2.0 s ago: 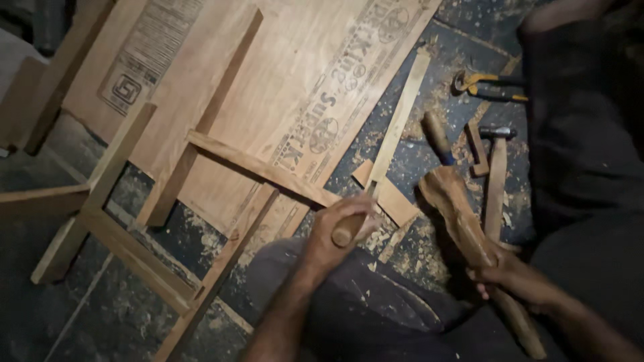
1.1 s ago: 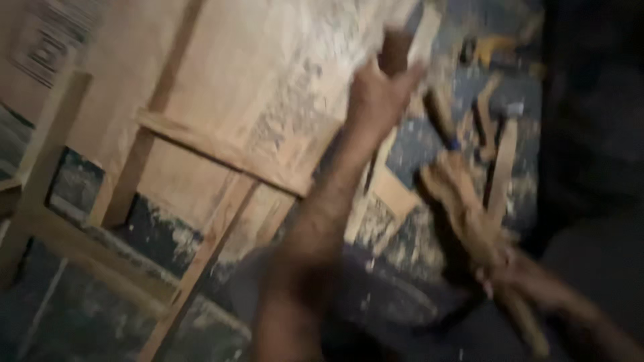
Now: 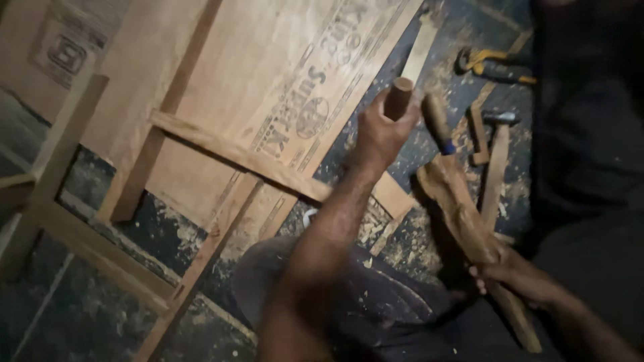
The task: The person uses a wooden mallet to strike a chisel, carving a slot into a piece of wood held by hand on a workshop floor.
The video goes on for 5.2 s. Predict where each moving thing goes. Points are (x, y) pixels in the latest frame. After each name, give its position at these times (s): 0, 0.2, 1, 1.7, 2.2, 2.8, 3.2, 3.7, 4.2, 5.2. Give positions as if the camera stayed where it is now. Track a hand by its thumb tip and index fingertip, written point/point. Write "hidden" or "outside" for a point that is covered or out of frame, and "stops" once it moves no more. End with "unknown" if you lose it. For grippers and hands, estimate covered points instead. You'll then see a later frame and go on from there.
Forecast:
chisel with round brown wooden handle: (395, 105) (388, 111) (328, 157) (363, 162) (377, 140) (405, 135) (414, 133) (414, 122) (392, 127) (398, 137)
wooden club mallet: (475, 236) (470, 239) (486, 240) (486, 244) (507, 232) (534, 159) (568, 68) (631, 98) outside (472, 137)
left hand: (415, 105)/(407, 101) (405, 116)/(394, 112) (348, 160)/(339, 132) (394, 175)/(366, 137) (408, 144)/(395, 140) (429, 149)/(422, 144) (437, 136)/(413, 134) (435, 129)/(431, 118) (418, 131)/(410, 123) (432, 138)/(427, 128)
right hand: (472, 268)/(470, 235) (470, 269)/(470, 238) (485, 259)/(486, 245) (483, 257)/(483, 254) (498, 268)/(501, 245) (535, 209)/(552, 149) (569, 173)/(581, 110) (558, 162)/(544, 97) (549, 174)/(576, 100) (515, 176)/(502, 128)

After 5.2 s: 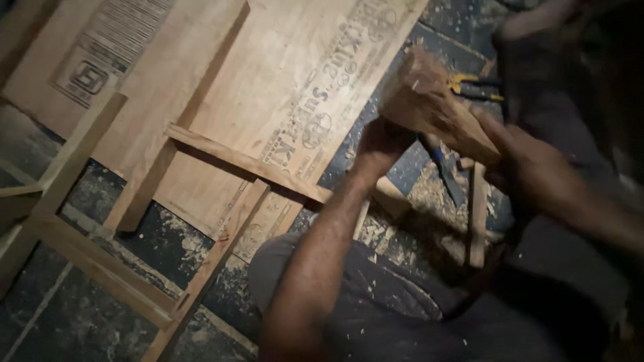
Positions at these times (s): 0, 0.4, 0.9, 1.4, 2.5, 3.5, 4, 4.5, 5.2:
chisel with round brown wooden handle: (390, 131) (403, 128) (388, 115) (381, 117) (392, 114) (385, 107) (383, 101) (395, 103) (379, 62)
wooden club mallet: (458, 123) (502, 113) (615, 120) (577, 85) (604, 145) (610, 122) (502, 64) (460, 87) (462, 238)
left hand: (421, 131)/(416, 123) (428, 129)/(417, 121) (418, 115)/(405, 110) (406, 121)/(394, 120) (412, 115)/(408, 114) (403, 106)/(397, 99) (401, 103)/(393, 103) (410, 110)/(401, 103) (415, 62)/(400, 71)
right hand: (497, 155)/(484, 113) (494, 154)/(489, 117) (546, 175)/(557, 135) (518, 122)/(526, 77) (467, 137)/(468, 95) (470, 126)/(476, 90) (496, 116)/(497, 93) (500, 82)/(472, 86) (466, 263)/(463, 246)

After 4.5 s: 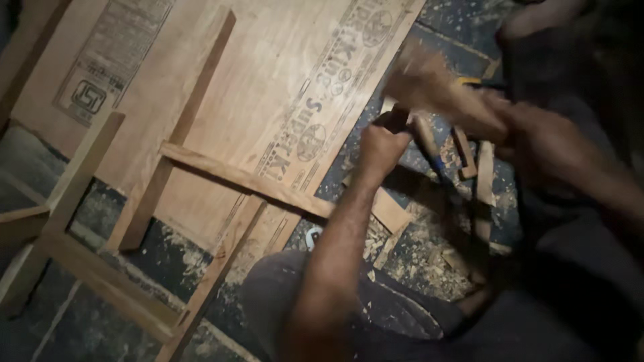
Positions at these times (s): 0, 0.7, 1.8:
chisel with round brown wooden handle: (395, 121) (368, 94) (346, 182)
wooden club mallet: (463, 106) (471, 257) (472, 261)
left hand: (412, 128)/(402, 120) (405, 95)/(392, 100) (371, 180)/(363, 176)
right hand: (504, 102)/(476, 103) (474, 285)/(472, 264) (468, 270)/(465, 261)

